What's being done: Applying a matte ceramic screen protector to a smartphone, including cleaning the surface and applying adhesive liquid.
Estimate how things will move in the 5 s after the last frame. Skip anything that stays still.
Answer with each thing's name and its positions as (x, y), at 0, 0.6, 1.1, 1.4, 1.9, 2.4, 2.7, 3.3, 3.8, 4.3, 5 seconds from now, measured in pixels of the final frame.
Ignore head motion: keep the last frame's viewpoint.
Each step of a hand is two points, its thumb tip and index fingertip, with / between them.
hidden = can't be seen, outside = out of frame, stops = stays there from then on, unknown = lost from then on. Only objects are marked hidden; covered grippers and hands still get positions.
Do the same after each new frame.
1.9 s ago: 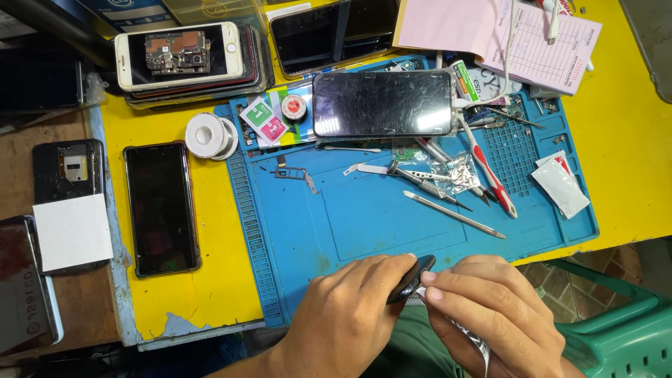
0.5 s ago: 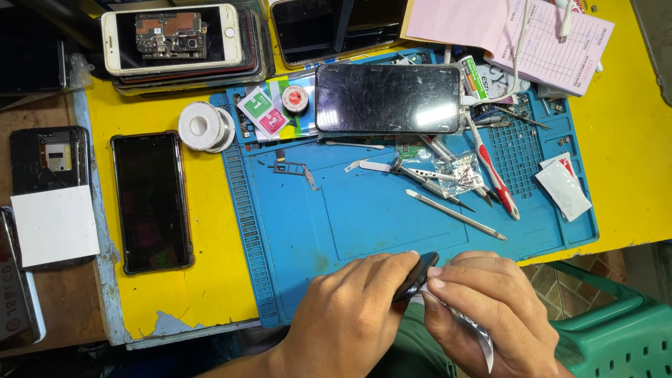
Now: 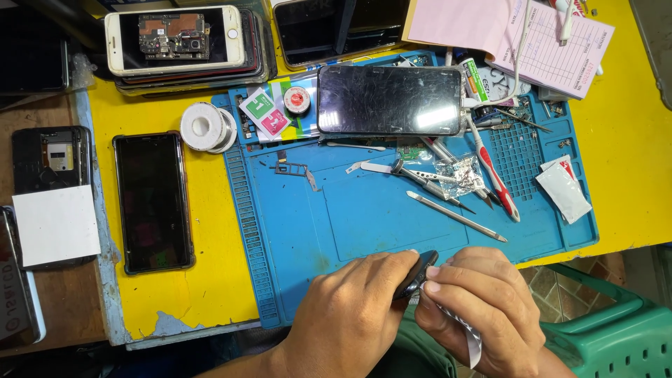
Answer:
black smartphone: (415, 276) (417, 275) (420, 270) (421, 267) (423, 267) (424, 261) (424, 260) (427, 255) (387, 251) (324, 267) (313, 261)
white printed ceramic matte film card: (462, 329) (463, 333) (468, 331) (472, 334) (479, 335) (476, 316) (480, 310) (475, 305) (439, 260) (428, 274) (383, 185)
left hand: (402, 285)/(413, 260) (399, 296)/(416, 260) (412, 290)/(418, 252) (414, 293)/(419, 248) (415, 291)/(423, 254) (410, 284)/(416, 260) (415, 282)/(416, 262) (428, 265)/(411, 262) (344, 267)/(359, 269) (351, 265)/(364, 269) (340, 264)/(327, 243)
right hand: (418, 304)/(430, 281) (423, 310)/(426, 283) (427, 305)/(428, 278) (430, 305)/(427, 275) (432, 299)/(424, 274) (440, 282)/(423, 262) (427, 291)/(424, 260) (457, 283)/(435, 252) (396, 253)/(397, 245) (406, 242)/(387, 250) (467, 157)/(478, 133)

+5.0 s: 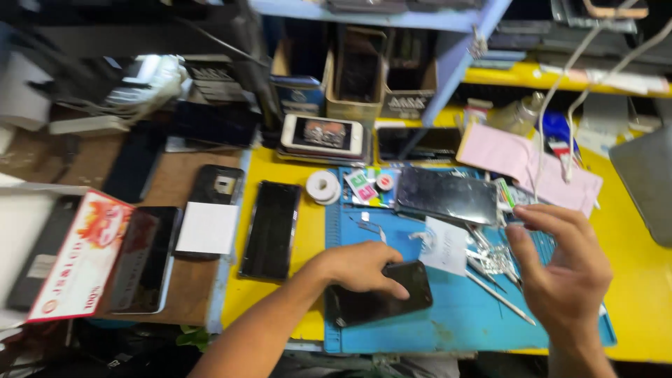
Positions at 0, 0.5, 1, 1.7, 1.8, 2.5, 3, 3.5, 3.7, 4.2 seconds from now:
black smartphone: (382, 294) (378, 301) (383, 301) (386, 303) (387, 303) (387, 303) (390, 306) (388, 306) (387, 304) (398, 299)
white printed ceramic matte film card: (444, 246) (442, 258) (439, 248) (443, 250) (446, 249) (442, 248) (448, 250) (443, 260) (453, 263) (470, 278)
clear squeeze bottle with needle tip: hidden outside (407, 75) (469, 305) (466, 301) (459, 291) (482, 297) (619, 240) (626, 230) (606, 236)
left hand: (407, 297)/(392, 284) (399, 304)/(400, 281) (403, 298)/(403, 270) (409, 297)/(403, 298) (409, 297)/(401, 298) (409, 296)/(400, 297) (411, 298)/(406, 286) (407, 304)/(385, 298) (407, 303)/(391, 304) (410, 302)/(397, 303)
right hand: (511, 224)/(517, 211) outside (400, 71)/(426, 37) (459, 308)/(463, 278) (455, 304)/(459, 276) (454, 295)/(453, 271) (470, 300)/(475, 271) (612, 237)/(639, 232) (614, 227)/(642, 221) (562, 293)/(580, 257)

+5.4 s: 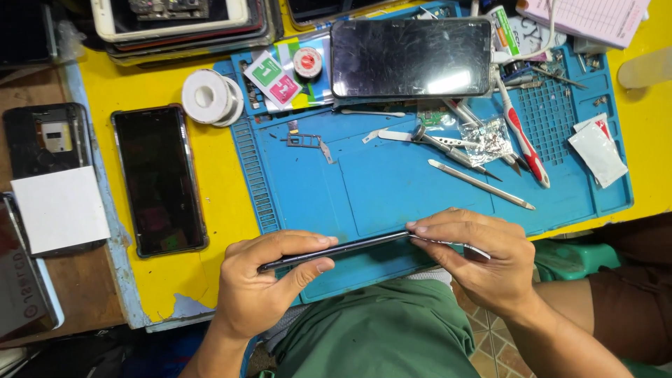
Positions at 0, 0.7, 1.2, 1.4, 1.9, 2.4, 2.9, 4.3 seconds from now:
black smartphone: (336, 250) (360, 261) (364, 264) (361, 262) (361, 262) (360, 259) (347, 249) (340, 233)
white printed ceramic matte film card: (462, 248) (465, 269) (464, 270) (467, 262) (464, 267) (464, 254) (461, 250) (458, 231)
left hand: (332, 264)/(325, 246) (362, 272)/(348, 257) (367, 271)/(354, 259) (365, 269)/(351, 257) (365, 268)/(351, 258) (365, 263)/(351, 252) (350, 257)/(337, 246) (340, 240)/(331, 229)
right hand: (414, 246)/(418, 236) (446, 245)/(427, 235) (449, 248)/(428, 235) (452, 240)/(432, 234) (446, 248)/(426, 234) (445, 242)/(426, 229) (443, 236)/(422, 229) (427, 212)/(419, 215)

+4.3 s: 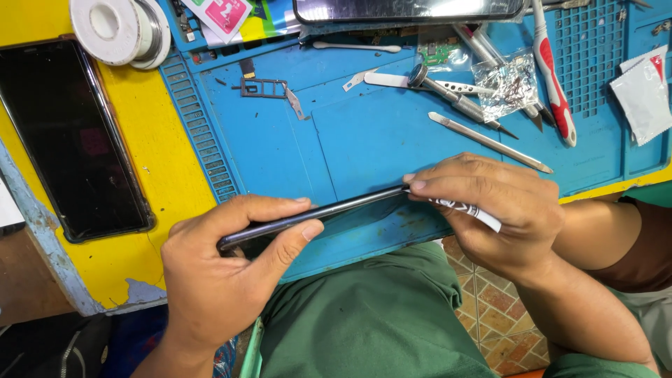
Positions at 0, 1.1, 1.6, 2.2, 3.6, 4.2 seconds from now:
black smartphone: (315, 215) (333, 245) (335, 251) (344, 262) (329, 210) (336, 240)
white printed ceramic matte film card: (467, 212) (487, 242) (483, 258) (467, 279) (467, 238) (462, 265)
left hand: (315, 224)/(303, 211) (338, 253)/(320, 241) (341, 260)/(323, 246) (353, 261)/(333, 256) (336, 218)/(322, 204) (347, 243)/(330, 231)
right hand: (427, 186)/(417, 190) (433, 227)/(431, 214) (445, 239)/(431, 219) (449, 275)/(428, 227) (431, 210)/(422, 196) (442, 232)/(425, 211)

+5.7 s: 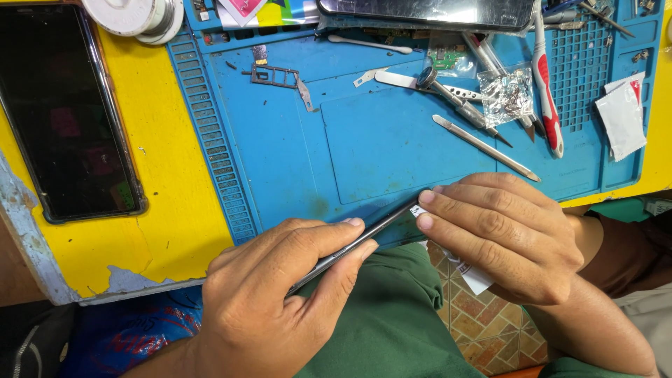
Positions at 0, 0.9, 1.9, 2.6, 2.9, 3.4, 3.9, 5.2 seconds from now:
black smartphone: (355, 243) (357, 228) (342, 213) (309, 203) (319, 216) (374, 218) (361, 220) (424, 273)
white printed ceramic matte film card: (468, 272) (459, 274) (555, 186) (508, 185) (489, 204) (516, 195) (445, 202) (525, 339)
left hand: (367, 243)/(357, 232) (360, 234)/(356, 217) (341, 227)/(337, 208) (291, 206)/(292, 185) (300, 232)/(298, 212) (391, 230)/(370, 220) (381, 241)/(354, 206) (429, 280)/(408, 259)
right hand: (435, 239)/(419, 217) (414, 243)/(397, 220) (518, 159)/(521, 139) (516, 179)/(562, 159) (481, 209)/(500, 200) (522, 196)/(503, 185) (446, 212)/(441, 195) (498, 324)/(493, 293)

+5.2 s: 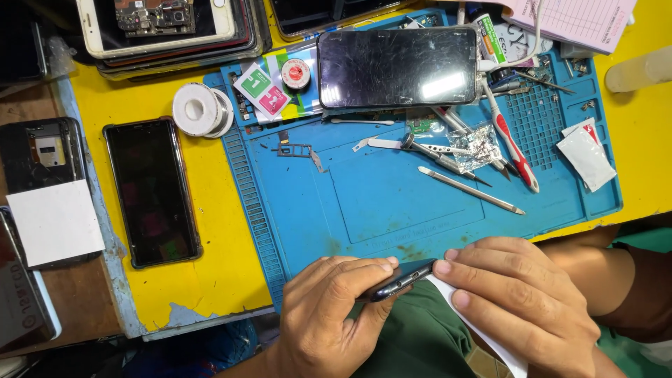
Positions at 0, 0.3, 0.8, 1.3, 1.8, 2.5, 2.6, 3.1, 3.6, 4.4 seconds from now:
black smartphone: (399, 279) (400, 278) (401, 271) (403, 271) (406, 270) (369, 261) (356, 259) (392, 271) (408, 278) (413, 269)
white printed ceramic matte film card: (478, 325) (477, 326) (459, 325) (462, 319) (479, 316) (434, 250) (429, 238) (565, 319) (467, 320) (462, 310)
left hand: (404, 285)/(387, 270) (403, 283)/(389, 266) (406, 280)/(389, 263) (401, 280)/(390, 264) (408, 279)/(393, 261) (386, 265)/(360, 250) (377, 264)/(348, 249) (404, 284)/(382, 258) (408, 282)/(395, 268) (406, 276)/(399, 260)
right hand: (459, 316)/(452, 292) (451, 308)/(449, 290) (449, 310)/(440, 295) (446, 308)/(436, 295) (453, 307)/(466, 289) (473, 254)/(499, 200) (459, 262)/(463, 220) (538, 318)/(533, 295) (451, 307)/(442, 271) (426, 291)/(435, 265)

